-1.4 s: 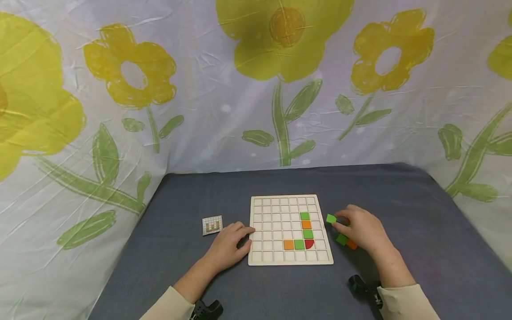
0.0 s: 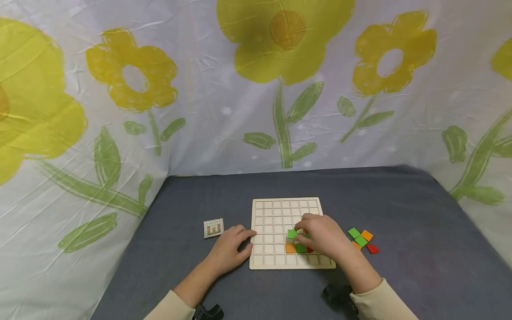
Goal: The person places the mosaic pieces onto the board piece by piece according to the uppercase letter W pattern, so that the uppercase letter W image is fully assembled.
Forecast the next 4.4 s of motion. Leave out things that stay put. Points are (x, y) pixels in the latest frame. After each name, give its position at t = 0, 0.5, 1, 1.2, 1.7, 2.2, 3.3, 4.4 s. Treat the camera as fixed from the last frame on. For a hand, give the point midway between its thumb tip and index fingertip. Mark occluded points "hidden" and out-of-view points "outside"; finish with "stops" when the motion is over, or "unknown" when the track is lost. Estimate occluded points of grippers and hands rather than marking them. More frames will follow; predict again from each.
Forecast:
orange square tile: (367, 236) (367, 236) (367, 236) (367, 236) (367, 236) hidden (367, 236) (361, 212)
right hand: (288, 235) (285, 237) (285, 238) (284, 241) (285, 239) (317, 217) (360, 234) (355, 215)

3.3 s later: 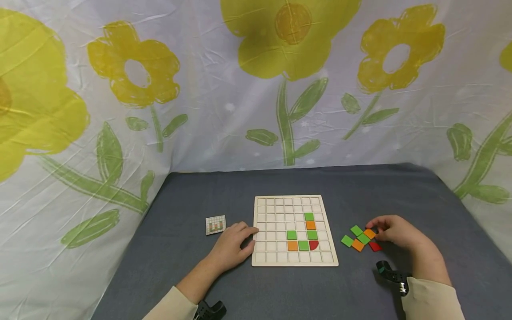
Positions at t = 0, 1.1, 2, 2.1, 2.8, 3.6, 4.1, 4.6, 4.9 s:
orange square tile: (370, 234) (365, 210) (310, 201) (304, 203) (291, 225) stops
right hand: (363, 232) (358, 213) (307, 205) (302, 208) (287, 224) (293, 220) (321, 209) (347, 224) (349, 228)

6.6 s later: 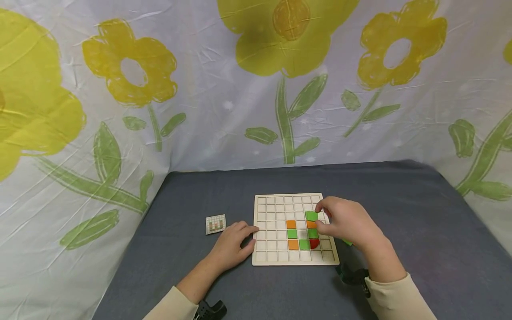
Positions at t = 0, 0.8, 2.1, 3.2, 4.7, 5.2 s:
green square tile: (313, 216) (280, 244) stops
red quarter-circle tile: (376, 244) (376, 244) hidden (374, 242) (355, 222) (328, 217)
right hand: (311, 218) (279, 243) (304, 229) (364, 242) (347, 220) (322, 214)

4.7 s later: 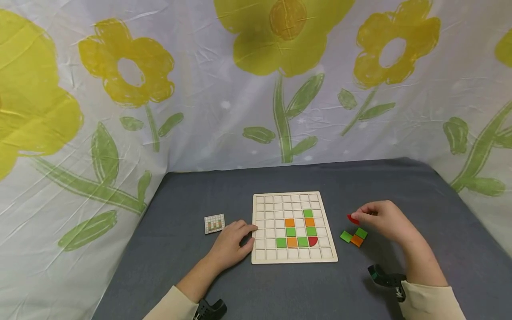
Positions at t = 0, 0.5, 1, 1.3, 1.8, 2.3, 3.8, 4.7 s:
red quarter-circle tile: (353, 220) (326, 215) (295, 219) (281, 226) (270, 241) stops
right hand: (345, 218) (320, 212) (291, 216) (277, 222) (265, 236) (265, 241) (352, 223) (355, 228)

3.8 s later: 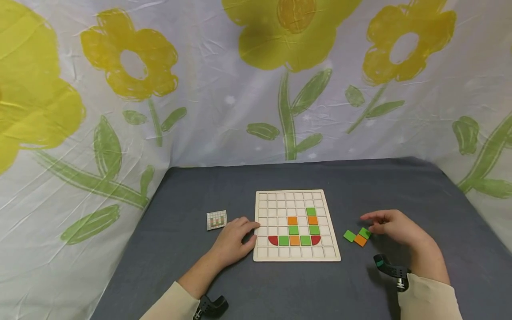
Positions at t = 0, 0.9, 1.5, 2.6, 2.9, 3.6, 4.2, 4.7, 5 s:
green square tile: (365, 233) (364, 229) (365, 207) (309, 199) (291, 206) (275, 230) stops
right hand: (356, 222) (358, 228) (357, 209) (304, 200) (287, 207) (271, 227) (269, 228) (269, 227) (275, 219)

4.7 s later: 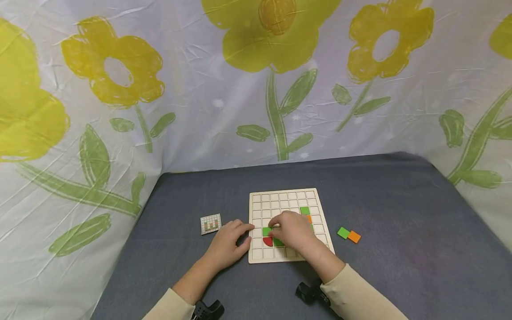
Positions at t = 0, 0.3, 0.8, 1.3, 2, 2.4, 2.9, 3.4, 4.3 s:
orange square tile: (354, 236) (354, 236) (354, 236) (354, 237) (351, 223) (349, 219) (347, 218) (336, 203) (281, 207)
right hand: (263, 228) (268, 220) (308, 200) (342, 226) (344, 224) (344, 220) (343, 218) (332, 205) (279, 209)

